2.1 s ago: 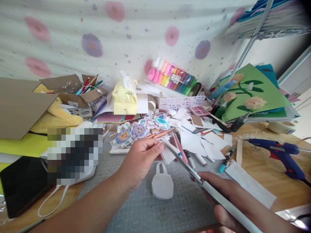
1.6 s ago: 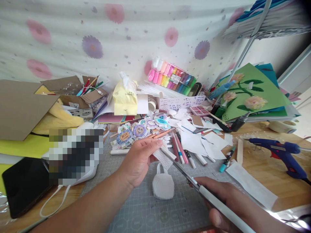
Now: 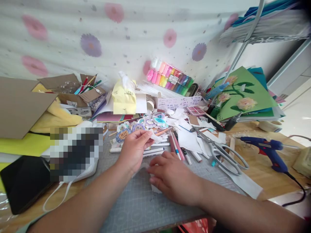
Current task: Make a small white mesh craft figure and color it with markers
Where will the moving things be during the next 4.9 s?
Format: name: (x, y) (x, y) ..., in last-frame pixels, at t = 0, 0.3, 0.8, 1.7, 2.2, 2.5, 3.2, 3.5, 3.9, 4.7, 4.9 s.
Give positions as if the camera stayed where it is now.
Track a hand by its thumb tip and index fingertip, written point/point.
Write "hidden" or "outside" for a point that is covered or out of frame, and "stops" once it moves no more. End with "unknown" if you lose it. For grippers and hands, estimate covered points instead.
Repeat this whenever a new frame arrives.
small white mesh strip: (155, 137) (158, 138) (170, 147) (167, 146) (166, 145) (166, 144) stops
white mesh offcut: (146, 166) (181, 129) hidden hidden hidden hidden hidden hidden hidden hidden hidden
left hand: (154, 131)/(152, 134) (156, 133)/(155, 136) (166, 141)/(166, 146) (165, 145)/(161, 139) (163, 144)/(159, 139) (164, 144)/(159, 139) (167, 145)/(160, 139) stops
right hand: (150, 180)/(146, 176) (179, 138)/(174, 136) (170, 149)/(175, 155) (170, 146)/(173, 153) (169, 145)/(171, 152) (168, 146)/(170, 152) (169, 145)/(172, 151) (172, 145)/(174, 152) (168, 147)/(171, 152) (172, 145)/(174, 147) (170, 145)/(172, 148)

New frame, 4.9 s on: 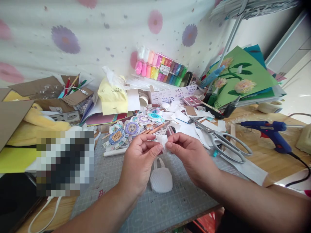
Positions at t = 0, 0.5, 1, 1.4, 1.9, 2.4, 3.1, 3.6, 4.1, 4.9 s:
small white mesh strip: (162, 140) (164, 141) (164, 141) (168, 145) (170, 147) (173, 155) (173, 154) (172, 152) (170, 148) (166, 150)
left hand: (161, 143)/(155, 138) (163, 144)/(157, 139) (165, 146)/(156, 139) (163, 152)/(159, 142) (172, 150)/(169, 152) (173, 157)/(169, 160) (173, 153)/(170, 162) (174, 155)/(169, 162) (173, 155)/(167, 151) (168, 149)/(167, 150)
right hand: (165, 143)/(168, 146) (166, 143)/(170, 147) (165, 143)/(169, 147) (165, 151)/(167, 134) (170, 147)/(170, 138) (176, 162)/(167, 154) (175, 154)/(172, 149) (172, 156)/(170, 151) (175, 147)/(176, 144) (174, 150)/(174, 151)

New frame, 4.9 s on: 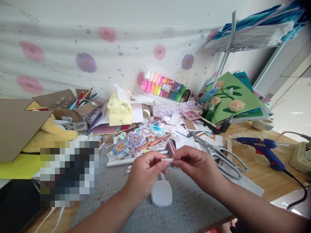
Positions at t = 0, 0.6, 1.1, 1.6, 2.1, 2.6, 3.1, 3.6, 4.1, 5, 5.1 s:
large grey-handled scissors: (214, 151) (214, 151) (214, 151) (222, 151) (197, 177) (195, 183) (194, 183) (198, 181) (196, 184) (203, 163) (209, 154)
small white mesh strip: (168, 161) (171, 165) (163, 159) (160, 156) (155, 147) (158, 151) (159, 153) (161, 152) (158, 151) (155, 152) (156, 153)
left hand: (170, 161)/(168, 161) (172, 168)/(171, 169) (166, 156)/(163, 162) (163, 153)/(159, 159) (159, 147)/(156, 152) (162, 151)/(152, 151) (162, 152)/(152, 152) (162, 153)/(161, 160) (162, 153)/(161, 160) (159, 150)/(159, 154) (159, 149)/(159, 152)
right hand: (175, 162)/(175, 163) (173, 166)/(174, 165) (222, 150)/(222, 150) (220, 149)/(220, 143) (205, 198)/(190, 171) (206, 207)/(186, 178) (199, 207)/(182, 185) (201, 203)/(187, 185) (206, 215)/(187, 176) (200, 170)/(198, 162) (207, 160)/(208, 152)

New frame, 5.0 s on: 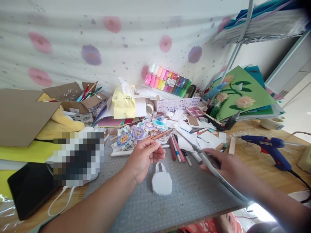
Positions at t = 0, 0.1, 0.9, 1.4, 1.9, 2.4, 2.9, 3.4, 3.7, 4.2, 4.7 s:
large grey-handled scissors: (204, 157) (211, 150) (221, 148) (220, 145) stops
small white mesh strip: (157, 145) (157, 146) (157, 141) (158, 142) (167, 153) (163, 156) (148, 175) stops
small white mesh strip: hidden hidden hidden hidden hidden hidden hidden hidden (182, 181) (146, 179) (155, 189)
small white mesh strip: hidden hidden hidden hidden hidden (186, 176) (186, 176) (188, 171) (186, 177) (181, 189) (181, 189)
left hand: (161, 143)/(161, 147) (160, 142)/(160, 145) (163, 143)/(161, 146) (164, 143)/(161, 145) (174, 154)/(170, 157) (167, 158)/(165, 156) (150, 170)/(147, 176) (156, 165)/(155, 168) (188, 173)/(184, 179) (150, 179)/(143, 184) (161, 183)/(157, 189)
right hand: (201, 165)/(199, 157) (208, 156)/(209, 148) (223, 162)/(218, 145) (221, 150)/(221, 140) (188, 161)/(182, 156) (186, 172)/(187, 177) (190, 176)/(185, 178) (193, 169)/(191, 173) (190, 174)/(186, 176) (199, 166)/(191, 170) (182, 179)/(178, 181)

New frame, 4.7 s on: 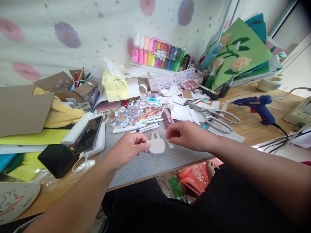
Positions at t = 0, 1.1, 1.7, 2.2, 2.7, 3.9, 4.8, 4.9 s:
blue hot glue gun: (257, 105) (257, 105) (257, 105) (269, 89) (189, 118) (193, 133) (192, 129) (189, 133)
white mesh figure with loop handle: (157, 145) (152, 143) (145, 118) (137, 121) (144, 127) (146, 130) (142, 122) (141, 121)
small white mesh strip: (147, 148) hidden (140, 151) stops
left hand: (151, 144)/(149, 149) (154, 149)/(147, 144) (152, 120)/(151, 118) (144, 120)/(143, 118) (149, 127)/(148, 122) (149, 129)/(151, 123) (142, 118)/(142, 116) (140, 118)/(139, 116)
right hand: (170, 140)/(167, 141) (160, 147)/(153, 129) (262, 85)/(274, 73) (272, 92)/(267, 95) (181, 129)/(183, 126) (185, 138)/(185, 140) (183, 136)/(176, 131) (181, 138)/(173, 134)

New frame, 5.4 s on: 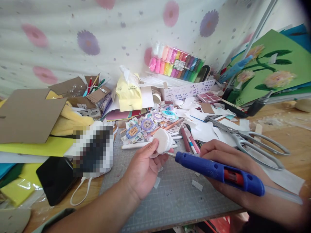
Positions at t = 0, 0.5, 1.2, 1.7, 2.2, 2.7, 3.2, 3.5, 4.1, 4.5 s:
blue hot glue gun: (219, 172) (217, 173) (236, 172) (243, 166) (261, 167) (264, 167) (261, 148) outside outside outside
white mesh figure with loop handle: (162, 141) (163, 143) (163, 143) (170, 150) (172, 154) (176, 166) (171, 154) (164, 143) (164, 142) (168, 146)
left hand: (158, 139)/(162, 139) (159, 141)/(163, 139) (160, 140)/(161, 140) (167, 145)/(167, 148) (169, 149)/(169, 142) (173, 160)/(169, 156) (172, 150)/(167, 150) (165, 137)/(162, 135) (164, 139)/(160, 138) (170, 148)/(165, 143)
right hand: (210, 177)/(203, 172) (207, 177)/(205, 174) (216, 174)/(208, 166) (223, 170)/(225, 176) (229, 173)/(229, 170) (232, 171)/(251, 181) (250, 150)/(245, 144) (302, 127)/(302, 131) (284, 145)/(286, 149) (203, 171)/(199, 175)

